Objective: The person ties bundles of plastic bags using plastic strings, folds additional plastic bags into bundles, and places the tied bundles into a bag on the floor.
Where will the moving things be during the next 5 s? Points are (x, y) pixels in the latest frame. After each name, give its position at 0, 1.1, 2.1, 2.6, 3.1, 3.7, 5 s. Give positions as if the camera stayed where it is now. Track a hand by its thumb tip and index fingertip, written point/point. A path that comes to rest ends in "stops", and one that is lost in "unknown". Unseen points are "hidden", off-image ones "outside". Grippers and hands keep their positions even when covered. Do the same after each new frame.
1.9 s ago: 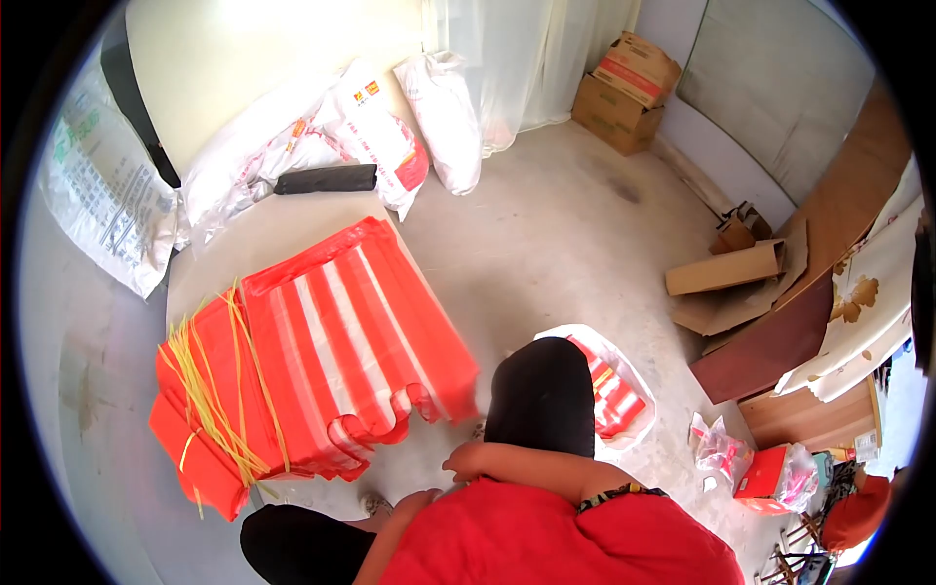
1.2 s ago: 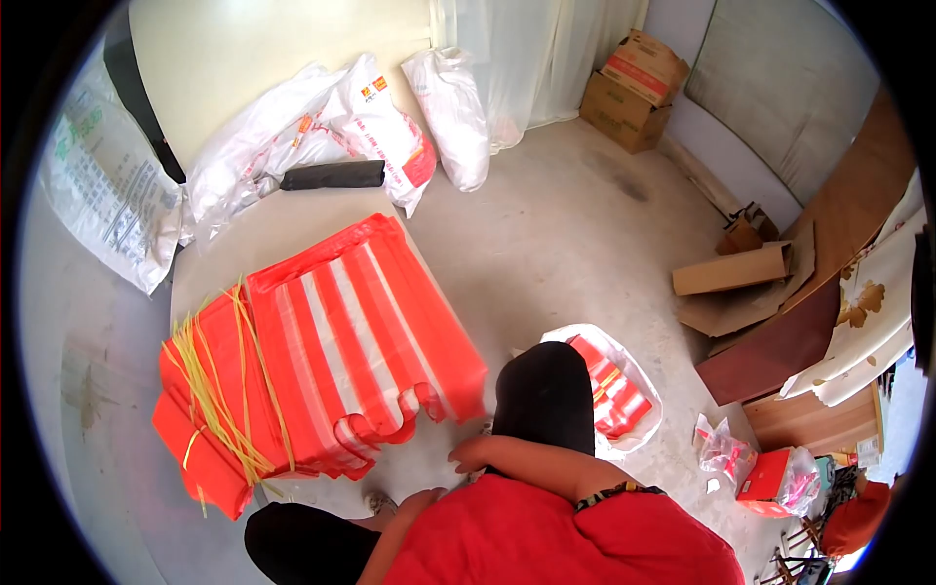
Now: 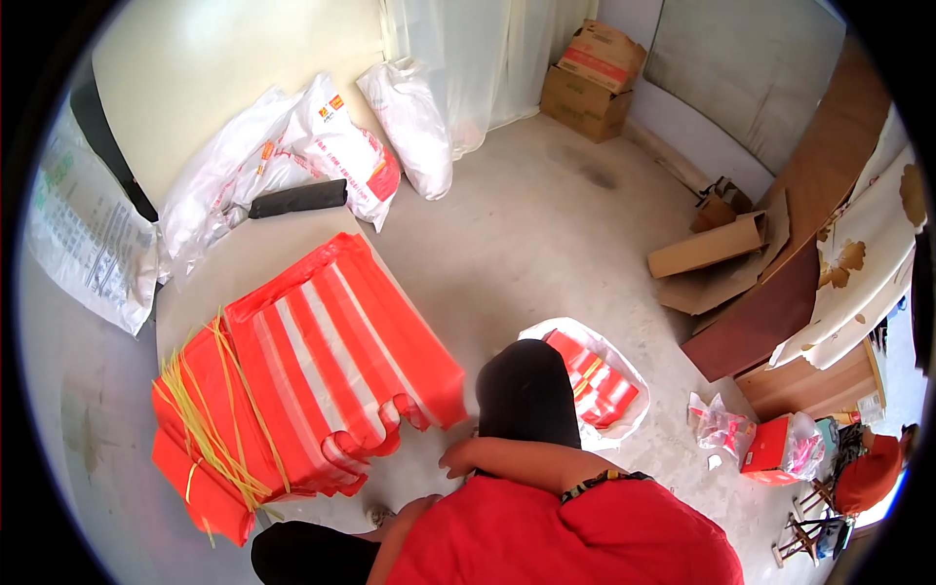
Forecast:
left hand: (443, 511)/(444, 507) (440, 513)/(441, 506) (439, 515)/(439, 507) (436, 515)/(436, 506) (424, 519)/(419, 513) (420, 510)/(418, 510) (423, 509)/(425, 513)

